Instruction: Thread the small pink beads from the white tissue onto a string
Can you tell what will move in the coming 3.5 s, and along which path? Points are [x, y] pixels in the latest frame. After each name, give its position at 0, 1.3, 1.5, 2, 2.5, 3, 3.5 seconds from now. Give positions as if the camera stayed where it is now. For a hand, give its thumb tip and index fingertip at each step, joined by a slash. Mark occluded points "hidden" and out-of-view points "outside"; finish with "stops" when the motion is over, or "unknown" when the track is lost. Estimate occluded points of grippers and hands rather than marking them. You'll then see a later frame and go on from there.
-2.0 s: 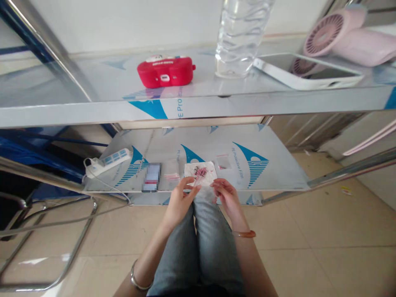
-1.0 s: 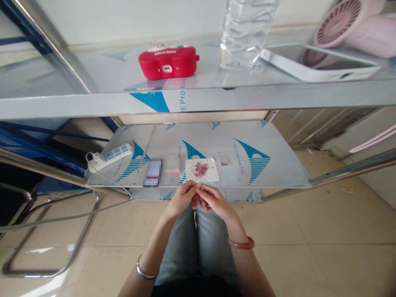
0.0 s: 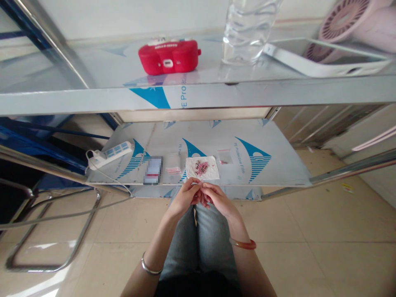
small clear zip bag: [201, 189] [198, 188] [199, 188] [202, 187] [199, 187] [194, 186] [192, 187]
left hand: [204, 182]/[201, 185] [200, 176]/[198, 182] [200, 176]/[199, 184] [205, 186]/[199, 184] [197, 187]/[198, 192] [191, 186]/[193, 190] [189, 185]/[191, 190]
right hand: [200, 188]/[204, 196] [198, 184]/[201, 193] [200, 184]/[200, 193] [205, 186]/[201, 191] [200, 187]/[200, 193] [197, 187]/[194, 193] [193, 187]/[192, 193]

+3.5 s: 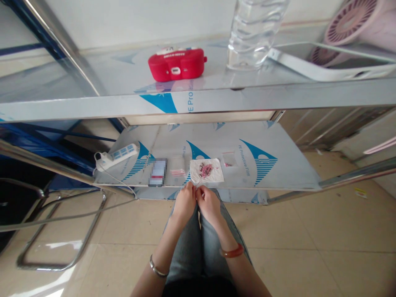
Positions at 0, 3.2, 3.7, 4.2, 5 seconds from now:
small clear zip bag: [196, 189] [220, 188] [219, 206] stops
handful of small pink beads: hidden [210, 197] [211, 182] hidden hidden
left hand: [193, 188]/[195, 192] [207, 192]/[210, 185] [206, 176]/[210, 173] unknown
right hand: [198, 190]/[196, 195] [224, 183]/[228, 178] [225, 194]/[218, 191] [225, 194]/[217, 191] [219, 193]/[214, 192]

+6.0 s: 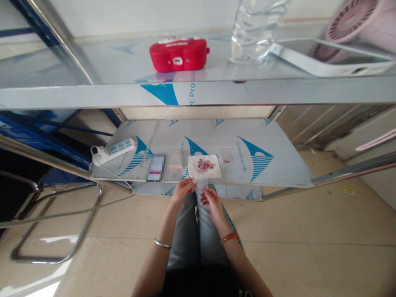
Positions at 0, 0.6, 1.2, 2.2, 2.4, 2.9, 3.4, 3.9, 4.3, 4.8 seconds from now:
small clear zip bag: [200, 185] [196, 181] [197, 184] [196, 187] [196, 188] [196, 187] [196, 190] [192, 181] [176, 161] [175, 161]
left hand: [195, 182]/[195, 180] [193, 188]/[192, 188] [194, 190]/[194, 189] [196, 192]/[196, 193] [196, 193]/[197, 194] [193, 190]/[194, 191] [193, 191]/[193, 192] [191, 186]/[191, 186] [173, 162]/[173, 160] [171, 167]/[168, 165]
right hand: [204, 191]/[204, 192] [203, 187]/[203, 188] [202, 189]/[202, 189] [198, 191]/[199, 192] [198, 192]/[198, 193] [198, 190]/[198, 191] [195, 192]/[194, 192] [200, 186]/[197, 188] [183, 161]/[181, 167] [188, 162]/[190, 164]

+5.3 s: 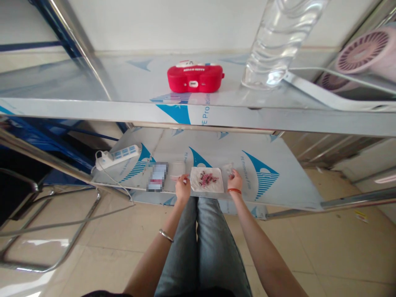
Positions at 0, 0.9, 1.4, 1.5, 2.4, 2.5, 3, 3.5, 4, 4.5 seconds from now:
small clear zip bag: [230, 171] [205, 199] [204, 203] [204, 204] [201, 210] [201, 210] [199, 200] [200, 198] [202, 195] [202, 204]
left hand: [187, 180]/[189, 176] [203, 197]/[205, 197] [202, 200]/[204, 200] [202, 201]/[204, 200] [203, 199]/[199, 207] [203, 198]/[199, 207] [194, 195]/[195, 197] [197, 198]/[203, 193] [198, 201]/[207, 196] [196, 202]/[203, 201]
right hand: [232, 175]/[230, 170] [208, 195]/[206, 200] [206, 194]/[203, 201] [205, 196]/[203, 200] [202, 197]/[202, 208] [203, 196]/[202, 208] [203, 198]/[203, 207] [200, 201]/[198, 206] [205, 195]/[203, 197] [203, 196]/[201, 198]

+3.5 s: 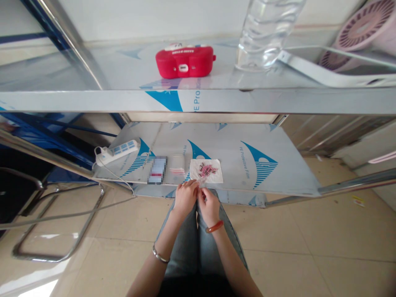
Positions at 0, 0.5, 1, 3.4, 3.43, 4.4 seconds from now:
small clear zip bag: [199, 187] [200, 185] [200, 193] [224, 196] [224, 196] [212, 191]
handful of small pink beads: hidden hidden [200, 199] [207, 184] [206, 184] hidden
left hand: [197, 188]/[202, 184] [197, 191]/[206, 186] [195, 192]/[202, 191] [205, 181]/[206, 177] [205, 181]/[206, 177] [214, 193]/[211, 187]
right hand: [199, 191]/[197, 195] [204, 185]/[202, 187] [202, 186]/[200, 188] [217, 192]/[224, 192] [217, 192]/[224, 192] unknown

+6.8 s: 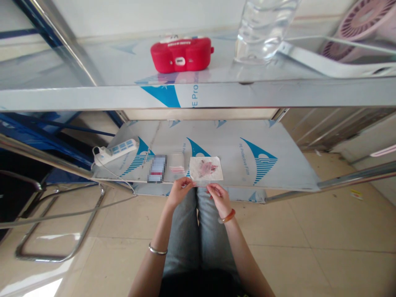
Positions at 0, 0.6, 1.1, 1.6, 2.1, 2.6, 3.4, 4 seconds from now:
small clear zip bag: [200, 176] [202, 176] [203, 176] [201, 180] [199, 186] [197, 187] [197, 189] [180, 165]
left hand: [196, 183]/[194, 187] [199, 183]/[199, 188] [200, 184]/[199, 186] [198, 186]/[198, 188] [198, 188]/[199, 189] [196, 187]/[199, 194] [194, 191]/[194, 186] [174, 168]/[172, 163]
right hand: [208, 187]/[207, 188] [209, 186]/[209, 187] [207, 186]/[206, 187] [204, 187]/[203, 188] [202, 188]/[201, 190] [200, 190]/[200, 191] [201, 193]/[197, 190] [183, 173]/[186, 166]

